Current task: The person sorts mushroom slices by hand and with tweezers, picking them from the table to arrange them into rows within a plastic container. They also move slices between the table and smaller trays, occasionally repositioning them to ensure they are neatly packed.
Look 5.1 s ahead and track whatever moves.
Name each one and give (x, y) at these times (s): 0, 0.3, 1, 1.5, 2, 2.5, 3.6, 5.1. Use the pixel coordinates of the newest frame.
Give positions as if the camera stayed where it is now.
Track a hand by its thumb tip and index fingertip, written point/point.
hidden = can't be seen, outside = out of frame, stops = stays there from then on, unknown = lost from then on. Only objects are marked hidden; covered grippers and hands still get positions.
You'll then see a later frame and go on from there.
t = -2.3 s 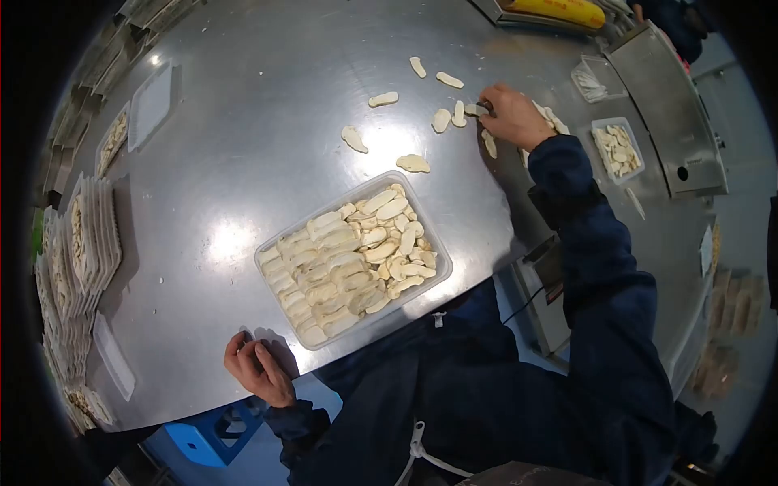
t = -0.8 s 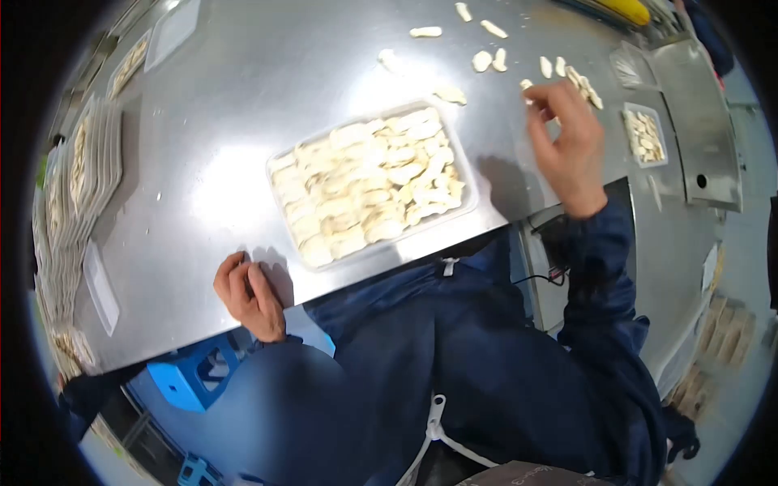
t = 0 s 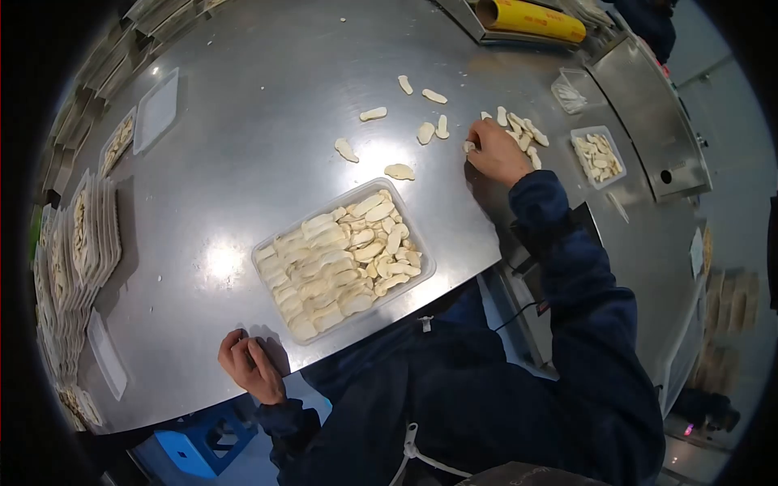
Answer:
pale mushroom slice with round cap: (470, 147) (465, 173) (380, 196) (351, 206) stops
long tapered mushroom slice: (346, 149) (346, 149) (346, 149) (346, 149) (346, 149) (343, 144) (340, 225) (337, 207)
left hand: (249, 341)/(251, 341) (251, 341)/(251, 340) (250, 340)/(251, 341) (251, 340)/(251, 340) (251, 340)/(251, 342) (251, 342)/(251, 342) (251, 340)/(252, 340) (242, 216)/(266, 263)
right hand: (473, 151)/(473, 142) (473, 180)/(471, 163) (394, 201)/(394, 189) (358, 208)/(356, 199) (364, 173)/(357, 160) (350, 148)/(357, 137) (355, 226)/(348, 219) (338, 202)/(333, 214)

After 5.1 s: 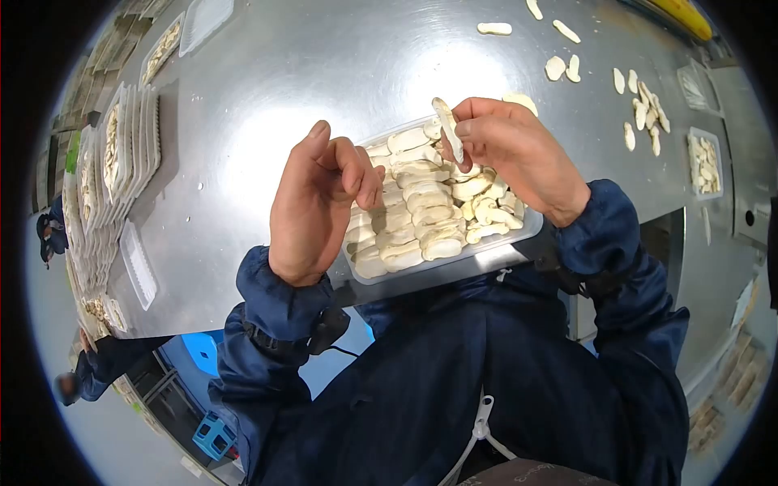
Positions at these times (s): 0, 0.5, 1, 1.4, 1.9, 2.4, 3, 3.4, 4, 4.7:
white plastic tweezers: (706, 225) (706, 225) (706, 225) (706, 225) (706, 225) (706, 225) (715, 211) (487, 143) (471, 134) (470, 134)
long tapered mushroom slice: (449, 129) (447, 132) (447, 129) (452, 139) (478, 136) (589, 182) stops
left hand: (313, 123)/(341, 191) (326, 116)/(350, 182) (326, 113)/(350, 179) (313, 122)/(338, 189) (302, 133)/(328, 199) (255, 269)/(268, 262) (274, 267)/(282, 267) stops
right hand: (459, 125)/(444, 139) (454, 128)/(443, 143) (454, 125)/(443, 140) (459, 136)/(450, 149) (495, 137)/(485, 143) (686, 179)/(691, 168) (707, 213)/(706, 204) (491, 142)/(499, 126) (475, 133)/(484, 116) (476, 130)/(483, 115)

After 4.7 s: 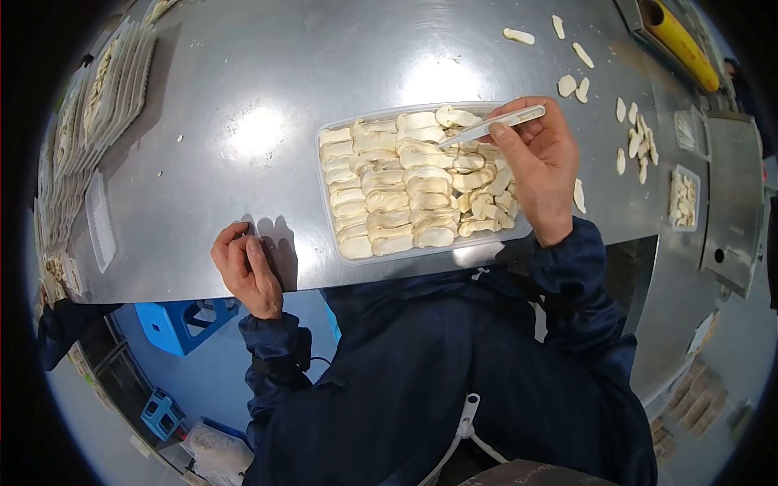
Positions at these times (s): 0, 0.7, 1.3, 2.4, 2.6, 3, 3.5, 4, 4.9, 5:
white plastic tweezers: (492, 126) (491, 125) (496, 121) (639, 205) (657, 213) hidden hidden hidden hidden hidden
left hand: (249, 238)/(256, 241) (249, 240)/(255, 240) (250, 239)/(256, 240) (252, 238)/(256, 241) (252, 238)/(257, 240) (249, 235)/(252, 230) (231, 233)/(270, 275) (277, 151)/(307, 207) (288, 146)/(314, 199) (280, 150)/(302, 202)
right hand: (495, 124)/(504, 112) (493, 126)/(503, 110) (499, 118)/(508, 106) (644, 211)/(646, 201) (657, 219)/(661, 209) (692, 227)/(695, 220) (679, 257)/(684, 256) (677, 261)/(681, 259) (679, 257)/(683, 255) (679, 257)/(684, 253)

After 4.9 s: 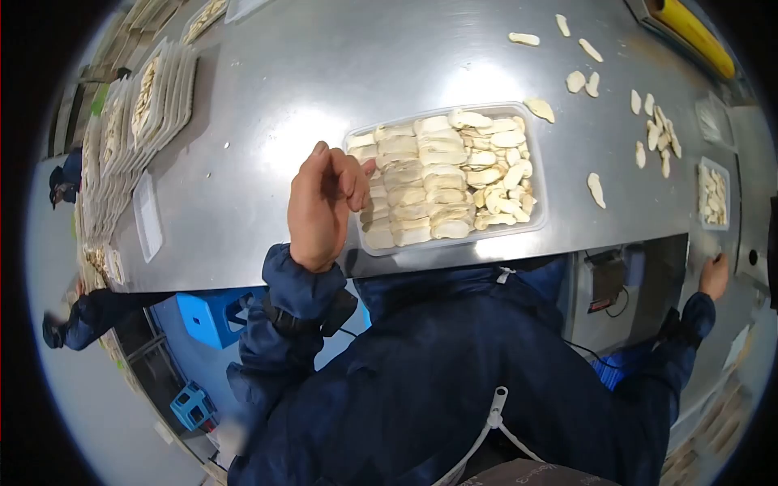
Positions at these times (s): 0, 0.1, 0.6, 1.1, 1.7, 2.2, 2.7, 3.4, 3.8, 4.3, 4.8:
long tapered mushroom slice: (596, 190) (596, 190) (596, 190) (596, 190) (596, 187) (486, 132) (470, 130) stops
oval mushroom slice: (575, 81) (575, 81) (575, 81) (575, 81) (575, 81) (575, 81) (575, 81) (568, 90) (563, 102) (566, 103) (568, 108)
small knobby mushroom slice: (592, 84) (592, 84) (592, 84) (592, 84) (592, 84) (592, 84) (592, 84) (583, 65) stops
left hand: (315, 146)/(337, 190) (308, 150)/(327, 193) (259, 236)/(275, 239) (288, 228)/(291, 221) (290, 229)/(299, 228) stops
right hand: (712, 259)/(717, 257) (713, 259)/(717, 254) (706, 251)/(709, 244) (716, 199)/(718, 191) (598, 200)/(607, 195) (505, 143)/(503, 125) (485, 137)/(481, 118) (584, 99)/(565, 83) (577, 112)/(579, 98) (574, 112)/(574, 98) (569, 115)/(574, 104)

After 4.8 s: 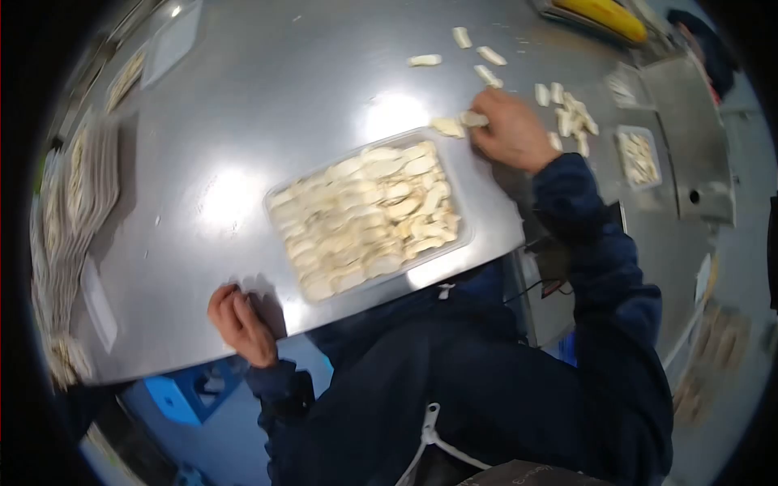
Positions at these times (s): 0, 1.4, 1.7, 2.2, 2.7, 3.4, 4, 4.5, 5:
white plastic tweezers: hidden (517, 116) (415, 119) (411, 120) (410, 117) (399, 111) (533, 148) (546, 154) (546, 154)
oval mushroom slice: (474, 119) (475, 137) (475, 137) (475, 137) (475, 137) (475, 137) (475, 137) (478, 137) (482, 138)
right hand: (477, 127)/(480, 115) (519, 125)/(509, 107) (411, 127)/(408, 111) (406, 126)/(403, 112) (405, 123)/(401, 109) (398, 119)/(389, 104) (550, 156)/(542, 142) (485, 146)/(488, 133) (487, 147)/(492, 134)

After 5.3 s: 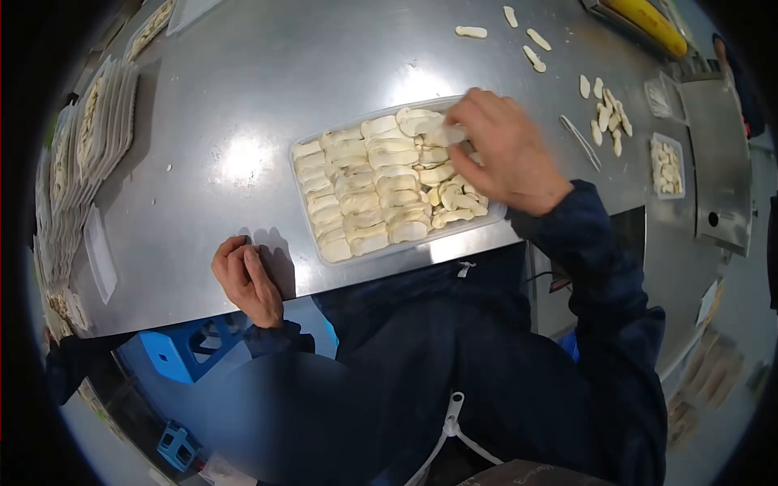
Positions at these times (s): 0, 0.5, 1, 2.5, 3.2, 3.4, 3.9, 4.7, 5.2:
oval mushroom slice: (447, 135) (423, 137) stops
broad yellowish mushroom slice: (489, 100) (489, 100) (489, 99) (427, 148) stops
straight narrow mushroom slice: (470, 32) (470, 32) (470, 32) (472, 32) (485, 58) (494, 61) (435, 157) (428, 160) (428, 160)
right hand: (465, 144)/(467, 125) (439, 145)/(437, 125) (510, 106)/(506, 88) (496, 38)/(491, 22) (492, 61)/(497, 53) (497, 72)/(499, 60) (443, 171)/(438, 149) (564, 61)/(563, 51) (542, 51)/(546, 44)

